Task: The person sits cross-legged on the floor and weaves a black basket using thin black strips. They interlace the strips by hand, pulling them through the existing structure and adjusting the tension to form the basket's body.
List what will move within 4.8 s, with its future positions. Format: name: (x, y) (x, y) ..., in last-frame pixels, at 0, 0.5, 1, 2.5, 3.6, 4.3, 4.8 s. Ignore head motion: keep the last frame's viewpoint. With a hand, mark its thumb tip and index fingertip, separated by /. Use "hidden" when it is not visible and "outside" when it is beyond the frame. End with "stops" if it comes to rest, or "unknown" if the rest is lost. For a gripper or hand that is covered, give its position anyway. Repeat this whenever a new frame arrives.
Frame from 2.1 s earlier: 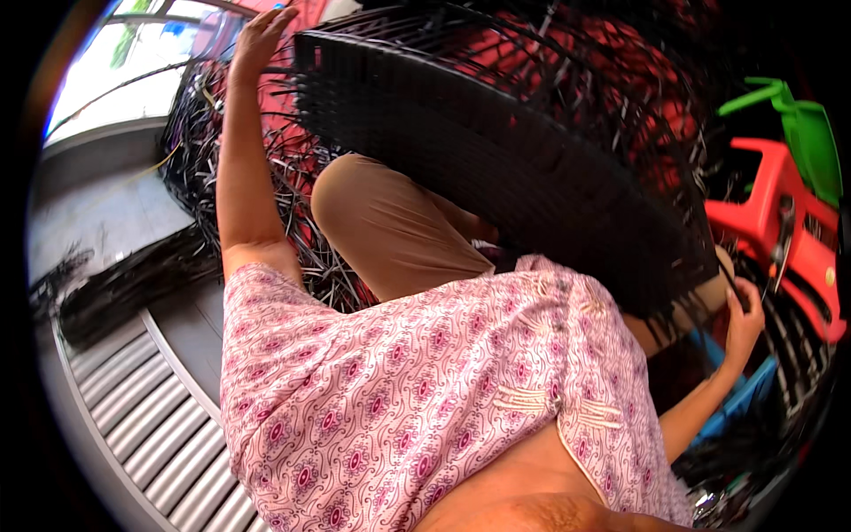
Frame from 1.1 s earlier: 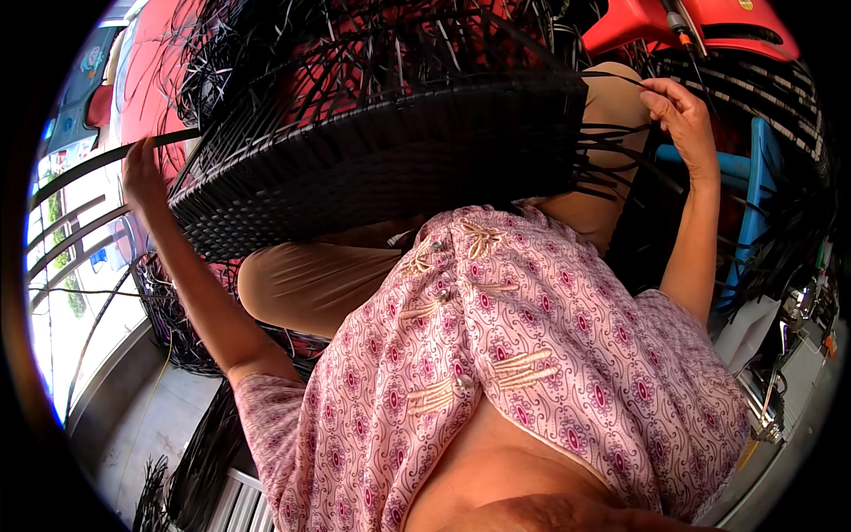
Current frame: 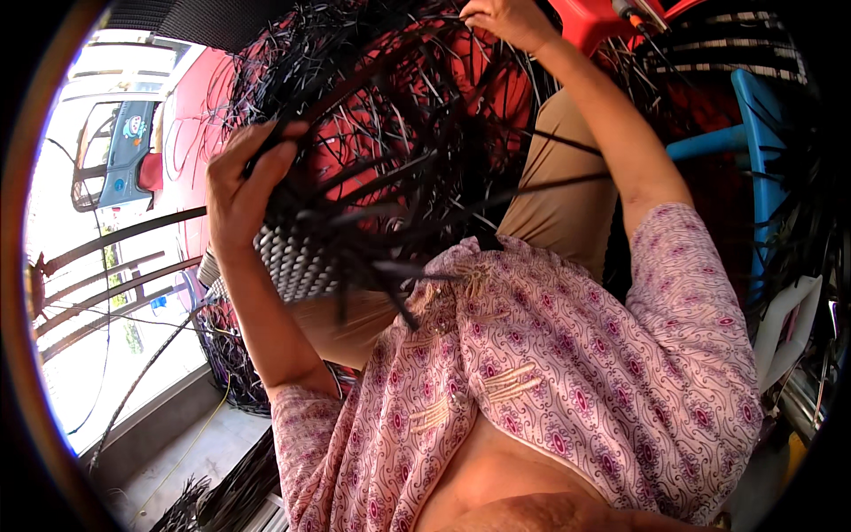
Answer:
black woven basket: (359, 199) (310, 226) (273, 233) (324, 182) (294, 216) (279, 237) (272, 243)
left hand: (285, 150)/(292, 130) (243, 213)/(243, 173) (162, 261)/(170, 210) (460, 54)/(442, 40) (195, 245)/(196, 241) (193, 258)/(194, 257) (202, 242)/(200, 236)
right hand: (462, 22)/(462, 15) outside/(456, 0) (438, 54)/(432, 56) (490, 15)/(492, 10) (192, 246)/(184, 230) (217, 266)/(212, 255) (246, 225)/(236, 200)

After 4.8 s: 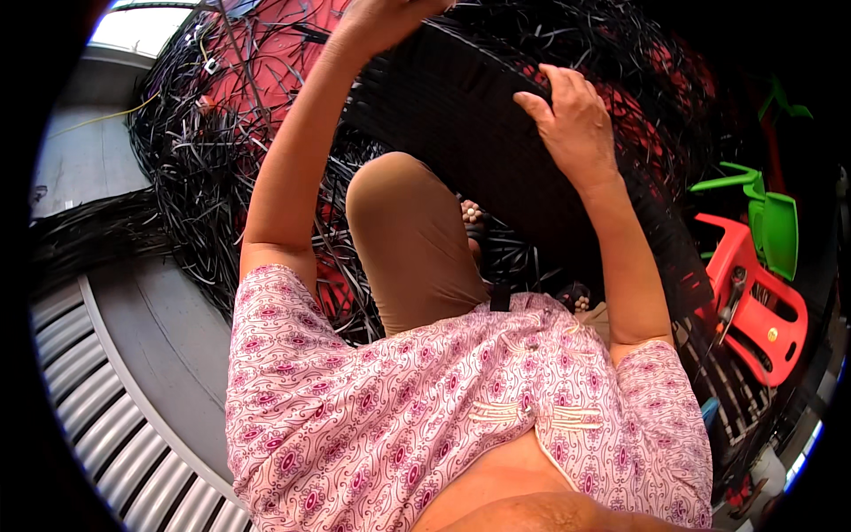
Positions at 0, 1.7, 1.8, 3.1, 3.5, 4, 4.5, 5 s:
black woven basket: (512, 146) (561, 186) (562, 186) (570, 193) (567, 186) (561, 184) (567, 190) (586, 204)
left hand: (451, 7)/outside (574, 138)/(584, 111) (575, 138)/(584, 111) (596, 157)/(606, 137) (566, 134)/(591, 109) (583, 132)/(585, 113) (567, 135)/(586, 117) (588, 145)/(601, 123)
right hand: (521, 94)/(548, 68) (589, 155)/(599, 131) (590, 155)/(599, 132) (608, 171)/(626, 162) (604, 168)/(624, 155) (587, 145)/(606, 137) (590, 173)/(602, 157) (645, 204)/(657, 181)

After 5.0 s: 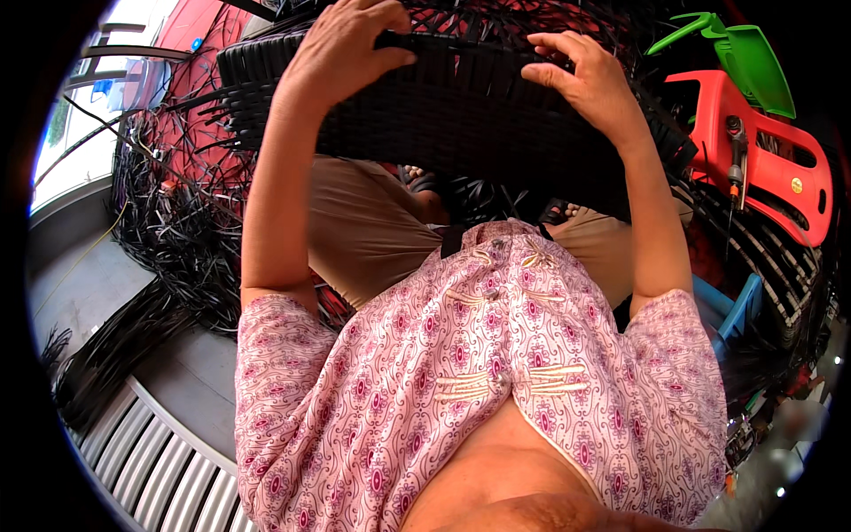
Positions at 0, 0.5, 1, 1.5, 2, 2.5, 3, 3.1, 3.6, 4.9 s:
black woven basket: (452, 106) (474, 104) (473, 107) (474, 110) (474, 106) (479, 107) (493, 107) (494, 103) (506, 113) (511, 112)
left hand: (412, 50)/(414, 22) (492, 56)/(496, 34) (485, 54)/(490, 36) (496, 42)/(498, 31) (496, 41)/(498, 33) (497, 65)/(504, 42) (545, 64)/(542, 43) (543, 62)/(542, 44) (538, 60)/(538, 47) (578, 60)/(569, 59)
right hand: (528, 72)/(538, 43) (514, 63)/(514, 48) (511, 66)/(515, 50) (510, 48)/(518, 41) (514, 51)/(525, 43) (554, 80)/(552, 45) (569, 53)/(551, 40) (562, 52)/(545, 42) (575, 62)/(567, 67) (609, 79)/(601, 80)

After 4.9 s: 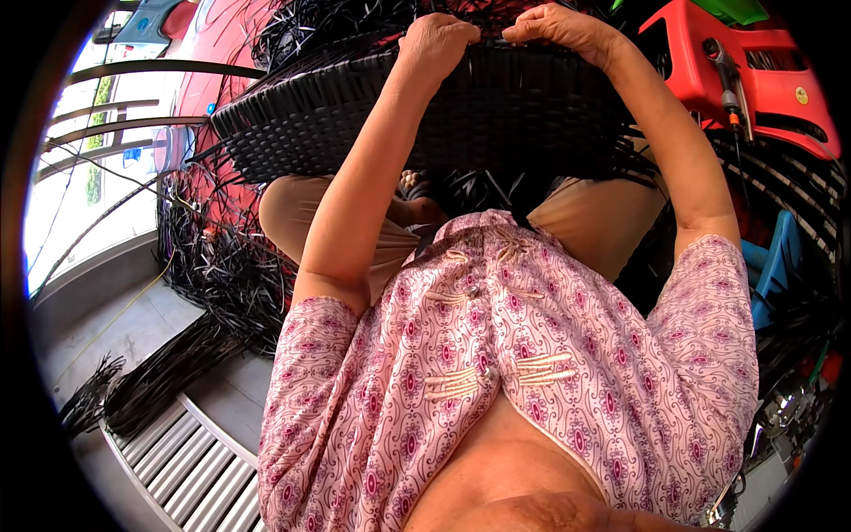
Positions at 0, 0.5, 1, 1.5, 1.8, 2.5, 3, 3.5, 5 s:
black woven basket: (432, 104) (432, 106) (432, 104) (430, 107) (429, 106) (430, 103) (443, 100) (449, 98) (445, 105)
left hand: (474, 33)/(472, 36) (475, 47)/(476, 49) (488, 44)/(484, 35) (486, 41)/(482, 36) (488, 54)/(493, 41) (526, 68)/(518, 36) (551, 35)/(519, 36) (551, 45)/(559, 41) (549, 45)/(555, 36)
right hand: (512, 38)/(509, 42) (518, 50)/(523, 57) (504, 45)/(501, 43) (510, 41)/(517, 47) (514, 45)/(513, 51) (565, 35)/(547, 31) (593, 34)/(584, 36) (599, 46)/(602, 54) (657, 78)/(657, 72)

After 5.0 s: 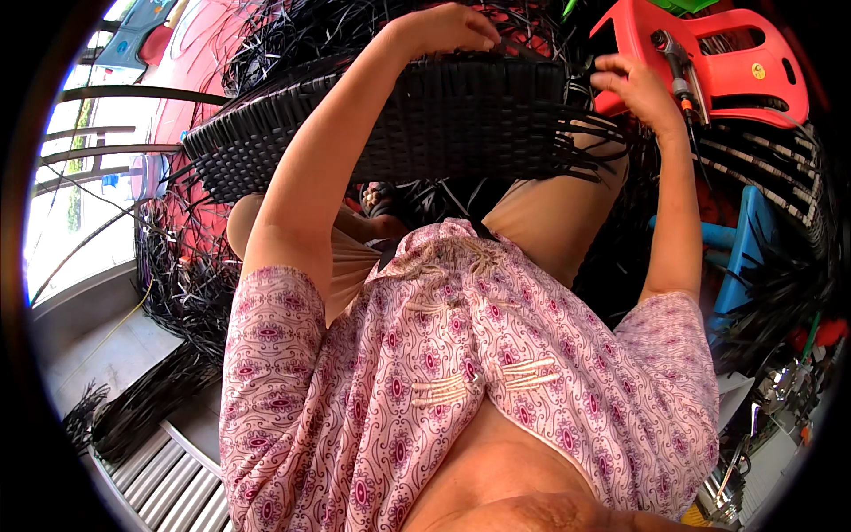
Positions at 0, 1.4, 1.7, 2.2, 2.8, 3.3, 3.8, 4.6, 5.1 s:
black woven basket: (392, 120) (384, 121) (385, 123) (386, 122) (388, 120) (395, 117) (393, 116) (373, 130) (339, 133)
left hand: (487, 52)/(494, 44) (489, 62)/(495, 52) (490, 66)/(502, 50) (495, 48)/(501, 41) (496, 74)/(502, 57) (525, 70)/(534, 48) (529, 75)/(543, 51) (464, 123)/(452, 82) (383, 129)/(358, 97)
right hand: (596, 70)/(597, 65) (506, 75)/(512, 57) (514, 73)/(513, 53) (509, 75)/(513, 55) (547, 53)/(545, 44) (554, 46)/(557, 61) (568, 65)/(579, 78) (586, 105)/(588, 107) (512, 91)/(519, 66)

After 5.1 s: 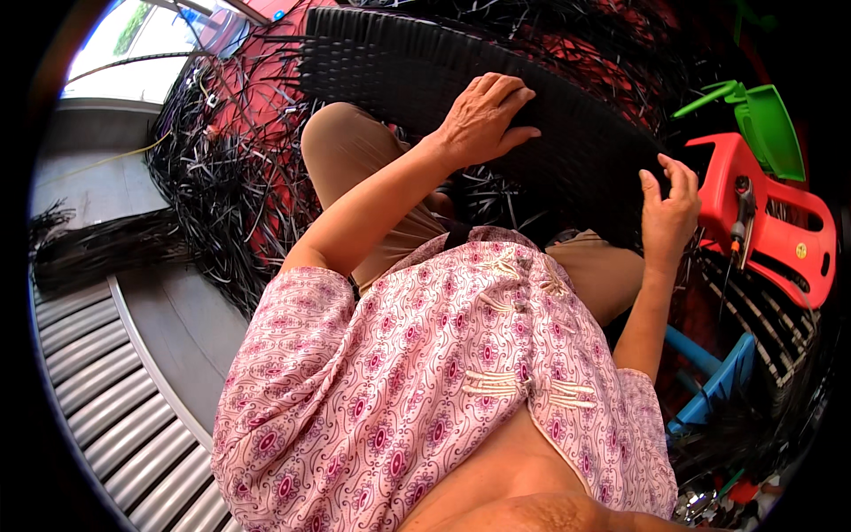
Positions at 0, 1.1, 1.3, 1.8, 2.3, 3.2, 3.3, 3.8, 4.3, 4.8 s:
black woven basket: (492, 106) (525, 85) (565, 118) (549, 151) (541, 155) (536, 167) (537, 169) (557, 165) (562, 172) (561, 173)
left hand: (532, 130)/(531, 90) (327, 15)/(340, 31) (379, 66)/(397, 79) (392, 118)/(386, 117) (516, 103)/(512, 86) (524, 127)/(524, 106) (524, 127)/(525, 106) (552, 128)/(551, 105) (576, 138)/(578, 115) (574, 136)/(582, 117)
right hand: (648, 171)/(664, 157) (732, 134)/(723, 141) (768, 158)/(761, 166) (686, 107)/(685, 101) (545, 123)/(547, 97) (543, 134)/(553, 113) (542, 135)/(553, 113) (600, 146)/(602, 123) stops

